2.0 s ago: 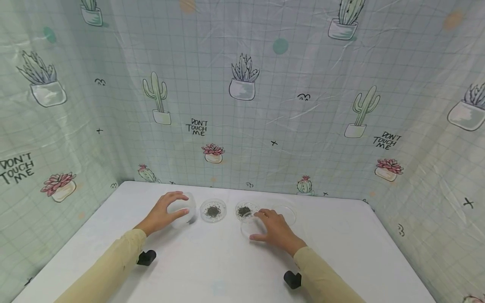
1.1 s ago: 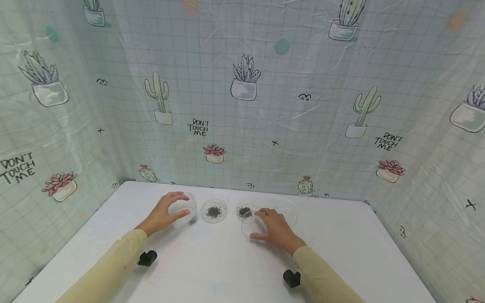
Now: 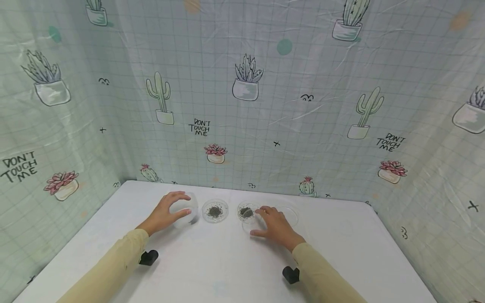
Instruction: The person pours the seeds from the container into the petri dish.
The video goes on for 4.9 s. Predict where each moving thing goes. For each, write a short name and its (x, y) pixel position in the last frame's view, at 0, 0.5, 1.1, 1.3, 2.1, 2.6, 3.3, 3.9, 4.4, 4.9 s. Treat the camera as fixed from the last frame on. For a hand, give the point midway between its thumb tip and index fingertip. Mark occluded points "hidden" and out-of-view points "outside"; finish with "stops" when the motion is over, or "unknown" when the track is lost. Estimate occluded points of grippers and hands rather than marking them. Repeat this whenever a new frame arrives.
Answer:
clear petri dish lid: (255, 223) (255, 222) (254, 221) (254, 221) (252, 218) (252, 217) (252, 215) stops

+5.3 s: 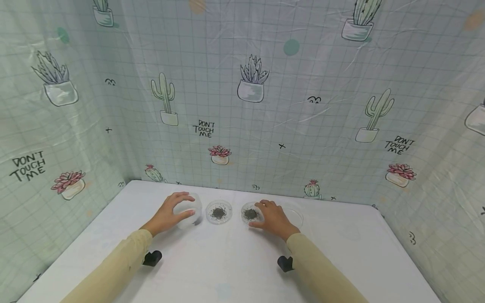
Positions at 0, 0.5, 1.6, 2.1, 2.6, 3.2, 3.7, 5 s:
clear plastic seed container: (189, 208) hidden (188, 209) (188, 209) (187, 209) (187, 209) (186, 208) (203, 200)
right hand: (251, 215) (250, 215) (249, 215) (256, 214) (263, 213) (274, 214) (279, 215) (292, 219)

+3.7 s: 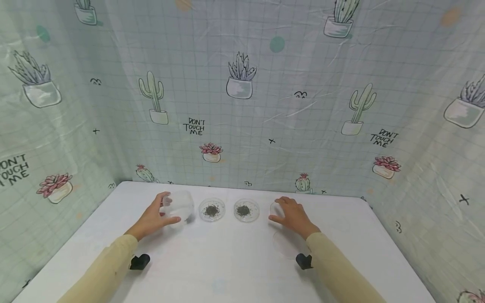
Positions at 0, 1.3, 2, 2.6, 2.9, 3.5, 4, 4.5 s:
clear plastic seed container: (179, 207) (196, 198) (207, 199) (213, 198) (218, 197) (225, 197) (230, 197) (233, 197)
left hand: (173, 206) (188, 197) (201, 198) (207, 197) (212, 196) (220, 196) (225, 196) (227, 196)
right hand: (271, 210) (284, 213) (286, 214) stops

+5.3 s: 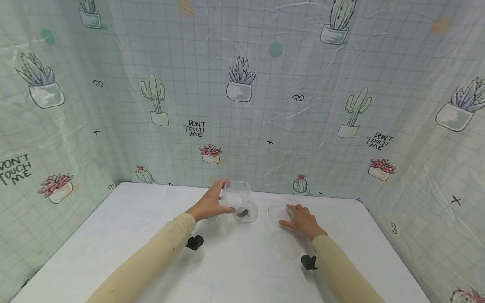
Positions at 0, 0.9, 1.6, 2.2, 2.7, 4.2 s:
clear plastic seed container: (237, 197) (244, 198) (248, 198) (253, 198) (256, 198) (265, 199)
left hand: (231, 196) (238, 196) (244, 196) (248, 196) (252, 196) (263, 196)

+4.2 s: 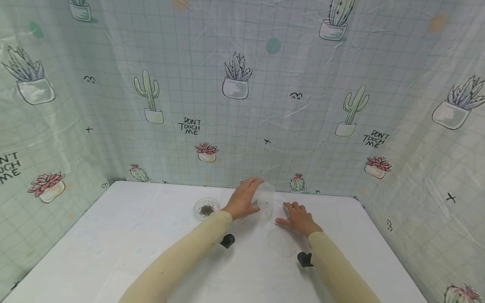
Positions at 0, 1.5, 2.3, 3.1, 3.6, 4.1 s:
clear plastic seed container: (262, 198) (270, 197) (275, 200) (276, 200) (274, 199) (271, 197)
left hand: (260, 195) (269, 194) (277, 194) (279, 196) (273, 196) (268, 193)

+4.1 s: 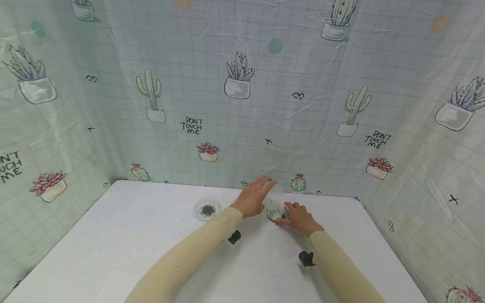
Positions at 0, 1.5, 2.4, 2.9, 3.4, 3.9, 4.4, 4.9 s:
clear plastic seed container: (272, 198) (258, 196) (245, 198) (238, 198) (229, 199) (218, 199) (210, 201) (198, 202)
left hand: (269, 194) (255, 194) (243, 196) (236, 197) (226, 198) (215, 198) (206, 199) (195, 201)
right hand: (281, 213) (283, 215) (284, 216) (281, 218) (281, 221) (279, 227) (276, 236) (276, 242)

